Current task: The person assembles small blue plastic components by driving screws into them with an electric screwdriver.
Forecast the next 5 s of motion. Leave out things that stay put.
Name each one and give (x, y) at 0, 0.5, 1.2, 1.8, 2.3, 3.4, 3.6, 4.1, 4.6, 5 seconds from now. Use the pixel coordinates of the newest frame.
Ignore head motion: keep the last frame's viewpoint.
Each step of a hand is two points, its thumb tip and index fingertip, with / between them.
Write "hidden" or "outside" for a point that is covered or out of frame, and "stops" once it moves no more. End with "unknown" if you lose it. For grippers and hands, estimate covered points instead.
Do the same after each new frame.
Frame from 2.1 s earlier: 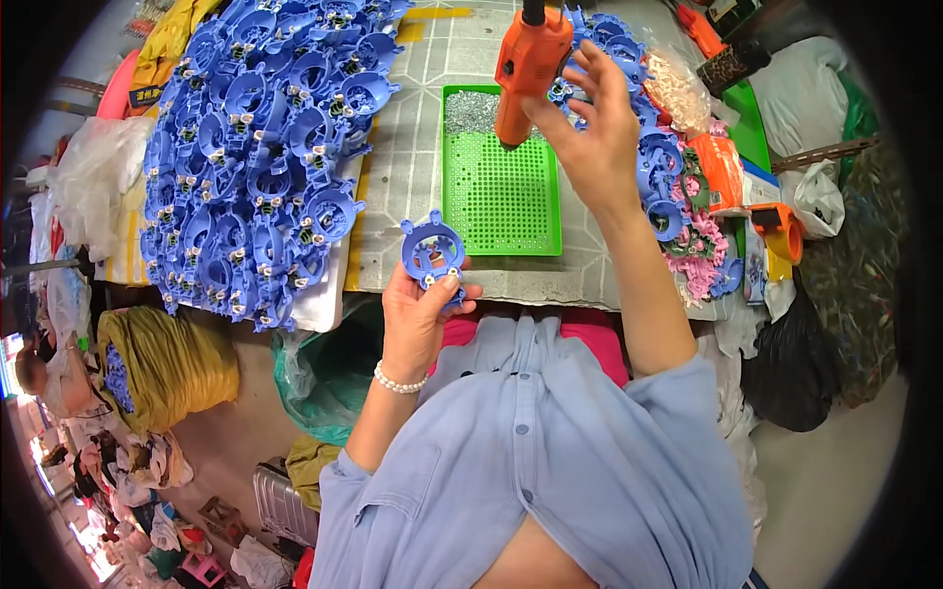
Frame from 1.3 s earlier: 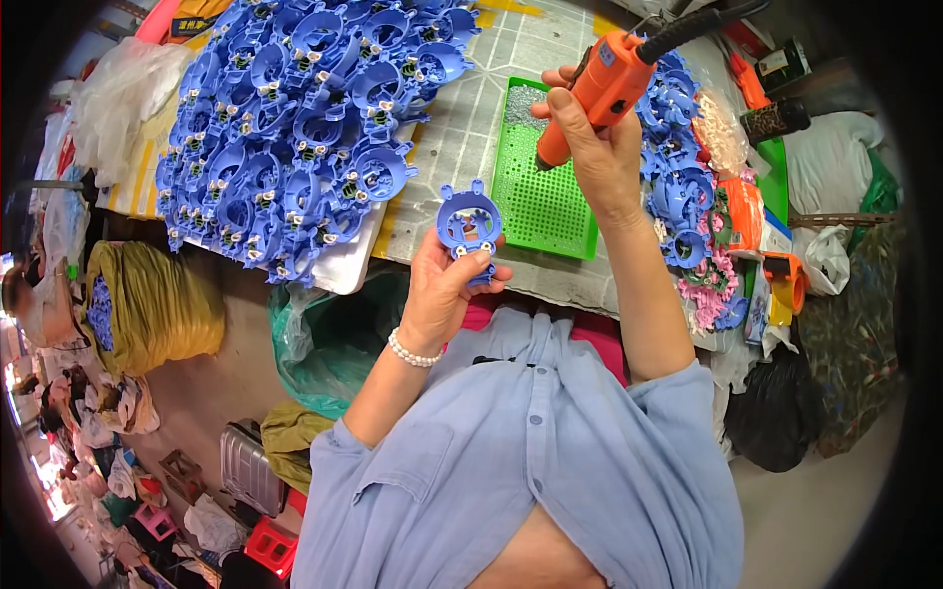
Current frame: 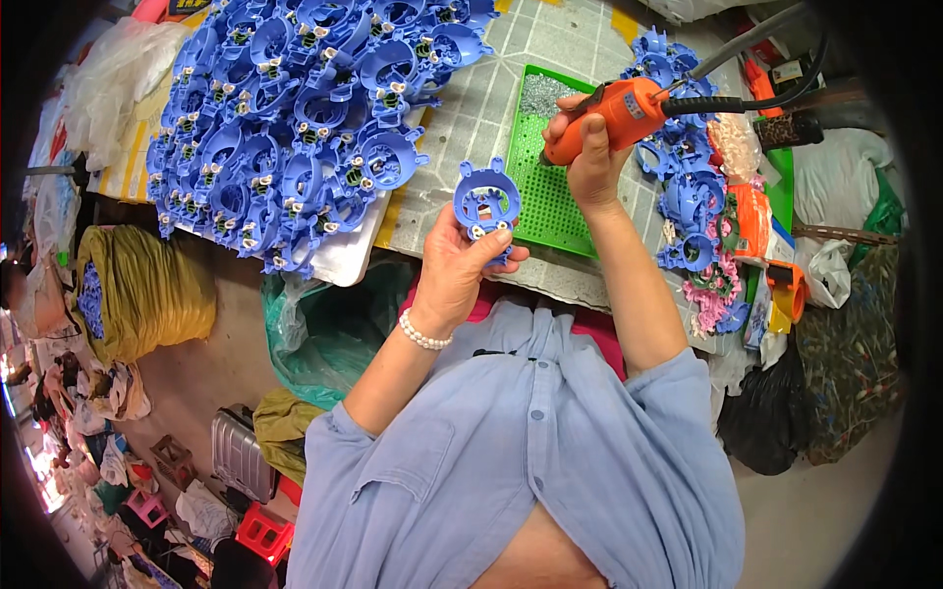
orange electric screwdriver: (610, 118) (610, 117) (674, 242) (660, 251) (657, 273) (612, 136) (611, 135) (611, 131) (678, 190) (654, 261)
blue plastic ring component: (486, 202) (489, 202) (499, 201) (503, 206) (511, 201) (502, 205) (500, 203) (504, 202) (509, 197) (513, 198)
left hand: (507, 230)/(494, 209) (507, 226)/(496, 210) (514, 233)/(500, 205) (522, 237)/(504, 206) (529, 233)/(509, 203) (517, 230)/(501, 203) (515, 230)/(502, 200) (517, 226)/(505, 200) (525, 227)/(512, 202) (529, 225)/(512, 198)
right hand: (593, 117)/(569, 101) (592, 113)/(568, 103) (716, 305)/(608, 172) (681, 296)/(586, 186) (639, 347)/(585, 208) (583, 129)/(566, 114) (582, 130)/(565, 115) (582, 127)/(565, 112) (728, 243)/(627, 127) (689, 340)/(591, 197)

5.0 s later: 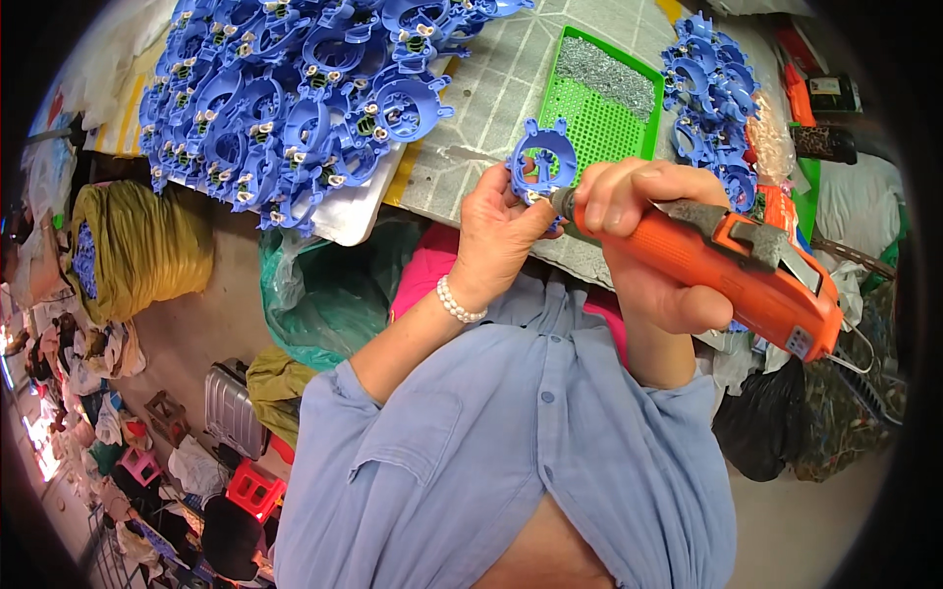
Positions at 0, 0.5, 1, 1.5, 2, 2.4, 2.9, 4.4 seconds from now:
orange electric screwdriver: (710, 265) (701, 265) (703, 266) (688, 268) (703, 257) (690, 194) (695, 206) (721, 182)
blue plastic ring component: (542, 163) (541, 167) (541, 170) (541, 166) (540, 178) (410, 254) hidden hidden
blue plastic ring component: (407, 109) (407, 109) (407, 109) (407, 109) (407, 109) (407, 109) (407, 109) (478, 181)
left hand: (558, 195)/(541, 163) (556, 198)/(540, 168) (558, 201)/(540, 171) (556, 196)/(545, 172) (554, 212)/(541, 186) (419, 275)/(408, 258) (352, 273)/(332, 278) (483, 190)/(477, 172)
right hand: (730, 356)/(652, 180) (727, 340)/(639, 180) (730, 329)/(636, 175) (708, 331)/(625, 185) (764, 334)/(682, 180) (762, 250)/(657, 127) (725, 239)/(642, 140) (708, 193)/(669, 142)

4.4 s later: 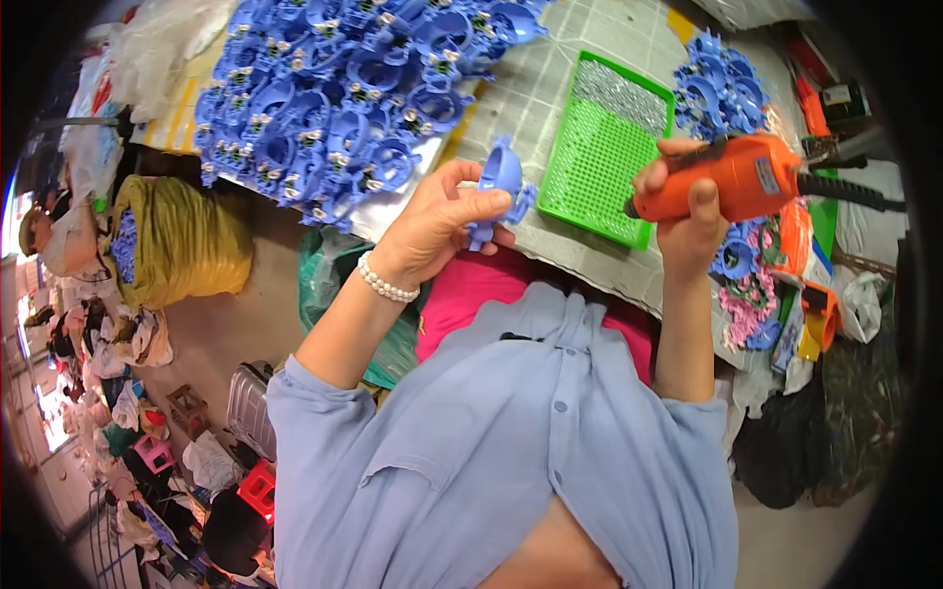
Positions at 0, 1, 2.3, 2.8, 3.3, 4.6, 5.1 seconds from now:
orange electric screwdriver: (716, 180) (714, 174) (662, 104) (699, 121) (722, 239) (655, 105) (652, 102)
blue plastic ring component: (498, 188) (565, 200) (546, 196) (551, 192) (550, 182) (549, 177) (549, 174)
left hand: (501, 194)/(499, 182) (574, 227)/(581, 198) (565, 221)/(561, 200) (574, 225)/(560, 195) (575, 216)/(557, 185) (569, 200)/(556, 179) (568, 200)/(556, 174)
right hand: (702, 189)/(668, 149) (669, 180)/(657, 144) (649, 100)/(621, 83) (705, 131)/(647, 82) (755, 326)/(670, 169) (639, 105)/(614, 85) (633, 101)/(609, 86)

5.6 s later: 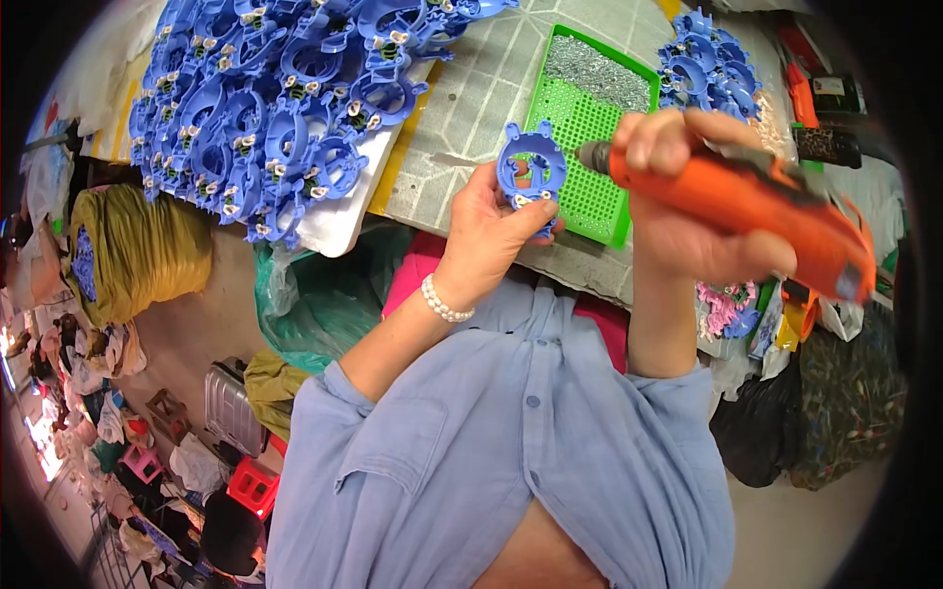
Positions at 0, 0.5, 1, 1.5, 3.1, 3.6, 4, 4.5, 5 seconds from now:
orange electric screwdriver: (740, 203) (694, 287) (682, 301) (677, 228) (686, 206) (657, 135) (665, 131) (707, 117) (653, 86)
blue plastic ring component: (530, 168) (534, 174) (522, 191) (381, 261) hidden hidden hidden hidden hidden
blue plastic ring component: hidden hidden hidden hidden (231, 179) (545, 141) (545, 172) (490, 180) (513, 184)
left hand: (550, 201)/(534, 172) (554, 206)/(534, 181) (538, 231)/(519, 203) (396, 273)/(388, 261) (268, 202)/(254, 191) (541, 206)/(543, 170) (546, 221)/(520, 140) (506, 205)/(509, 180) (527, 226)/(519, 180)
right hand: (784, 291)/(701, 112) (712, 378)/(632, 195) (738, 400)/(651, 229) (755, 291)/(642, 154) (669, 220)/(626, 155) (564, 149)/(606, 115) (571, 152)/(599, 121) (662, 112)/(654, 88) (656, 104)/(602, 58)

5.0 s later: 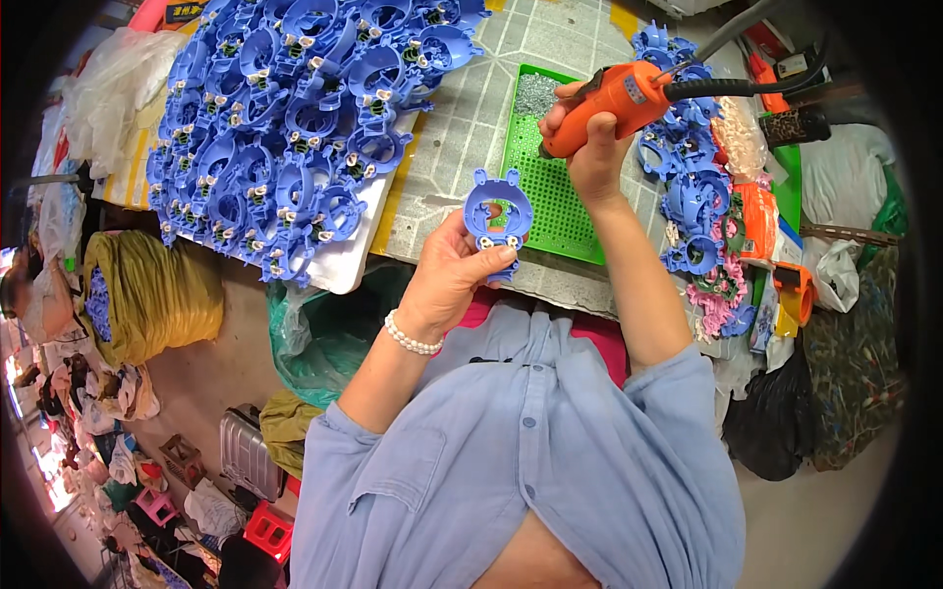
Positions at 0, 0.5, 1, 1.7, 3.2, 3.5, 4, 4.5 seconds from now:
orange electric screwdriver: (609, 107) (607, 111) (607, 108) (637, 124) (645, 260) (643, 202) (619, 192) (599, 184)
blue plastic ring component: (498, 215) (489, 220) (491, 215) (490, 209) (495, 217) (459, 206) (465, 206) (469, 207)
left hand: (513, 251)/(504, 212) (515, 258)/(501, 217) (513, 250)/(501, 212) (514, 241)/(497, 213) (521, 242)/(508, 217) (491, 229)/(474, 197) (493, 230)/(478, 203) (496, 236)/(484, 204)
right hand: (608, 123)/(564, 90) (603, 121)/(570, 95) (601, 116)/(571, 93) (646, 140)/(587, 93) (674, 334)/(564, 205) (664, 244)/(581, 157) unknown

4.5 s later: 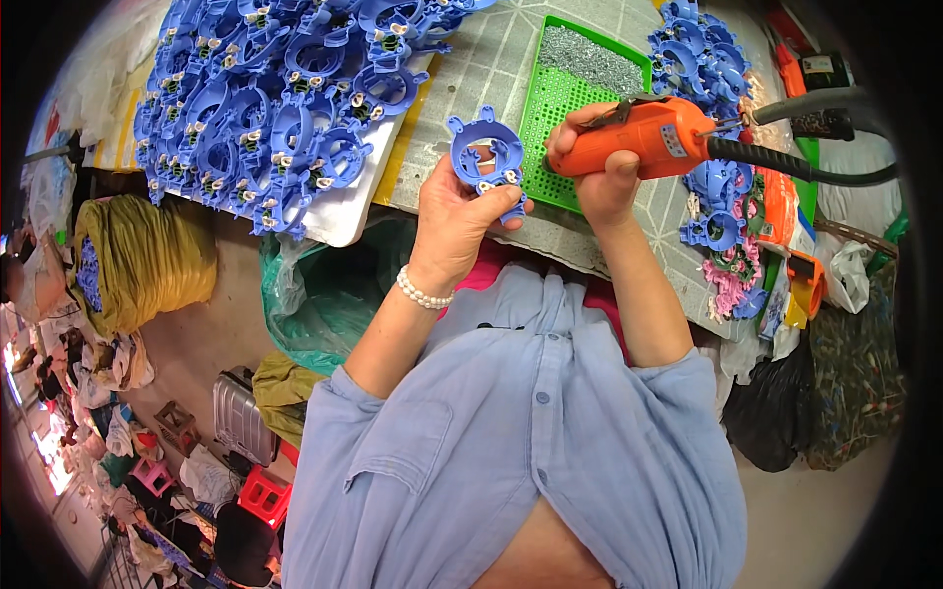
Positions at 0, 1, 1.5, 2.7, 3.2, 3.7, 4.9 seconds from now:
orange electric screwdriver: (634, 141) (684, 238) (664, 244) (668, 200) (664, 188) (672, 185) (655, 129)
blue plastic ring component: (486, 156) (519, 168) (516, 170) hidden hidden hidden hidden
blue plastic ring component: (283, 209) (283, 209) (283, 209) (283, 209) (283, 209) (285, 216) (533, 194)
left hand: (515, 188)/(501, 154) (548, 203)/(527, 168) (548, 203)/(524, 172) (366, 267)/(353, 267) (301, 235)/(284, 215) (298, 246)/(291, 231) (541, 243)/(524, 167)
right hand: (628, 164)/(577, 114) (731, 326)/(614, 158) (727, 336)/(608, 172) (736, 255)/(620, 137) (716, 238)/(612, 138) (717, 227)/(619, 135) (563, 163)/(583, 123)

